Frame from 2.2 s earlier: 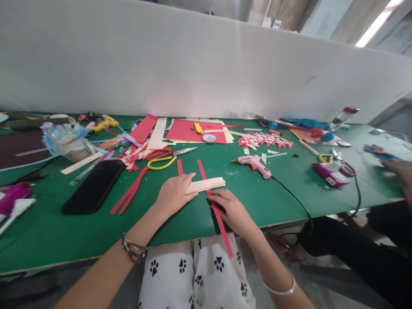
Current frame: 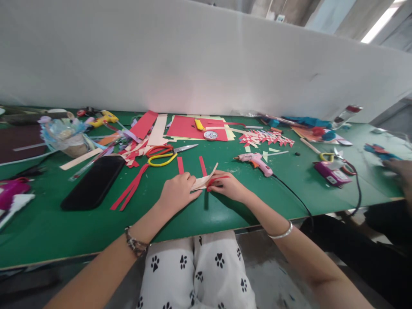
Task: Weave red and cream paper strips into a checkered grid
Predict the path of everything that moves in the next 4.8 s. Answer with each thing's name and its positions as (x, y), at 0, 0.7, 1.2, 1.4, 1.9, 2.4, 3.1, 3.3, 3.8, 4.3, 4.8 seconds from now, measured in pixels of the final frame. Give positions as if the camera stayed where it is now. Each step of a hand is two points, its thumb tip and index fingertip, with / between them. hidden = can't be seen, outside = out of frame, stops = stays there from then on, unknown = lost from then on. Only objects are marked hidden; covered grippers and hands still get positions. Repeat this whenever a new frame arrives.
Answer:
left hand: (199, 190)/(191, 187) (201, 184)/(199, 182) (201, 184)/(198, 184) (201, 183)/(197, 186) (199, 183)/(196, 186) (198, 178)/(193, 186) (189, 175)/(188, 181) (183, 159)/(191, 178) (206, 175)/(207, 179) (209, 184)/(209, 184) (207, 184)/(206, 187)
right hand: (209, 187)/(208, 191) (208, 187)/(211, 187) (211, 185)/(211, 185) (212, 185)/(210, 185) (213, 186)/(210, 186) (212, 187)/(210, 187) (211, 187)/(209, 187) (211, 186)/(209, 187) (210, 186)/(208, 187) (214, 186)/(208, 185) (218, 183)/(208, 179)

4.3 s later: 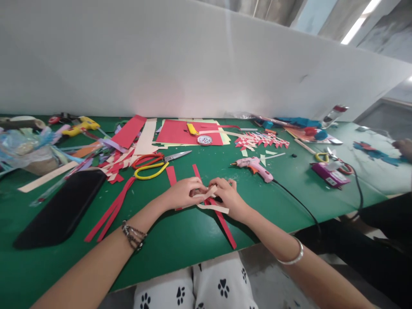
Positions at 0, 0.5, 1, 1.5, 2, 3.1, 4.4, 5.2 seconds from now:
left hand: (207, 198)/(207, 197) (204, 198)/(204, 200) (205, 197)/(199, 197) (204, 198)/(194, 197) (206, 199)/(194, 195) (204, 199)/(196, 196) (203, 198)/(192, 191) (201, 198)/(192, 192)
right hand: (212, 198)/(206, 197) (217, 195)/(206, 191) (209, 188)/(202, 188) (207, 194)/(201, 198) (207, 197)/(202, 199) (208, 185)/(202, 179) (202, 174)/(197, 165) (201, 182)/(199, 183)

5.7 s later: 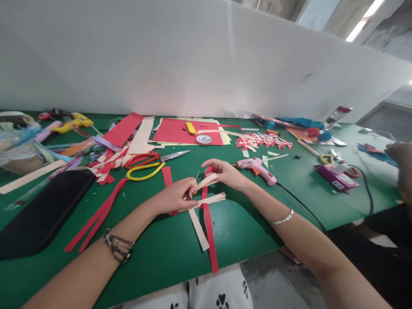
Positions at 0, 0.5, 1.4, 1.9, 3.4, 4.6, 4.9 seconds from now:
long red paper strip: (205, 208) (206, 208) (207, 210) (206, 211) (208, 211) (210, 212) (213, 213)
left hand: (198, 203)/(189, 195) (199, 202)/(190, 195) (202, 203)/(199, 196) (202, 192)/(205, 192) (198, 189)/(203, 184) (201, 191)/(198, 193) (203, 191)/(196, 195)
right hand: (207, 180)/(203, 168) (214, 177)/(207, 168) (224, 179)/(218, 172) (227, 184)/(221, 180) (225, 191)/(221, 191) (209, 181)/(202, 166) (220, 168)/(212, 158)

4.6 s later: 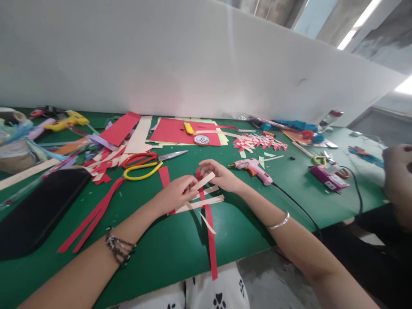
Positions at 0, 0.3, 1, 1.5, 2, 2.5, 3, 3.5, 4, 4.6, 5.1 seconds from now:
long red paper strip: (208, 211) (210, 212) (211, 218) (206, 198) (213, 202) (212, 200) (210, 200) (210, 199) (206, 194) (203, 193) (203, 194)
left hand: (199, 191)/(196, 193) (201, 191)/(194, 194) (200, 189)/(195, 195) (200, 190)/(196, 194) (201, 205)/(200, 195) (198, 208)/(193, 206) (197, 203)/(194, 204) (193, 198)/(202, 187) (193, 201)/(194, 198) (191, 195)/(190, 192) (194, 194)/(194, 192)
right hand: (207, 181)/(200, 166) (218, 168)/(210, 158) (214, 229)/(205, 223) (212, 194)/(209, 196) (222, 207)/(219, 207) (221, 200)/(219, 202) (220, 200)/(217, 201) (219, 195)/(218, 197) (212, 187)/(211, 188) (206, 188)/(206, 191) (206, 189)/(205, 191)

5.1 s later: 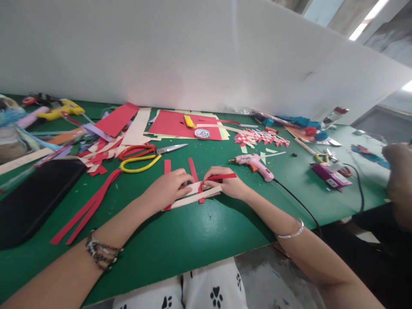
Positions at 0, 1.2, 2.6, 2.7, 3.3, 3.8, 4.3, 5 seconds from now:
left hand: (193, 188)/(193, 187) (188, 184)/(185, 186) (195, 190)/(189, 192) (195, 191)/(192, 190) (195, 187)/(186, 190) (195, 182)/(188, 191) (195, 178)/(189, 184) (192, 176)/(187, 181)
right hand: (205, 183)/(204, 186) (201, 179)/(202, 180) (210, 194)/(209, 195) (211, 196)/(211, 197) (209, 198)/(210, 198) (211, 197)/(210, 199) (211, 196)/(209, 199) (208, 187)/(206, 193)

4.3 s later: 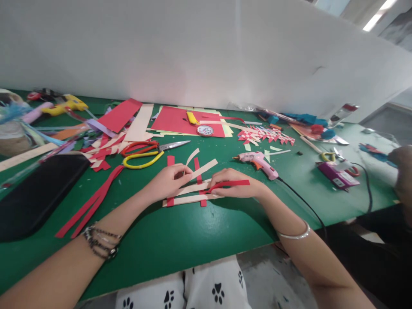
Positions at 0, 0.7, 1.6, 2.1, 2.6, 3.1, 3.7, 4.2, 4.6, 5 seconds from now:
right hand: (213, 193)/(211, 196) (211, 185)/(208, 191) (209, 186)/(206, 190) (208, 186)/(203, 189) (209, 186)/(206, 191) (207, 187)/(204, 189) (207, 185)/(204, 187) (207, 185)/(206, 186) (207, 183)/(205, 181) (206, 182)/(202, 181)

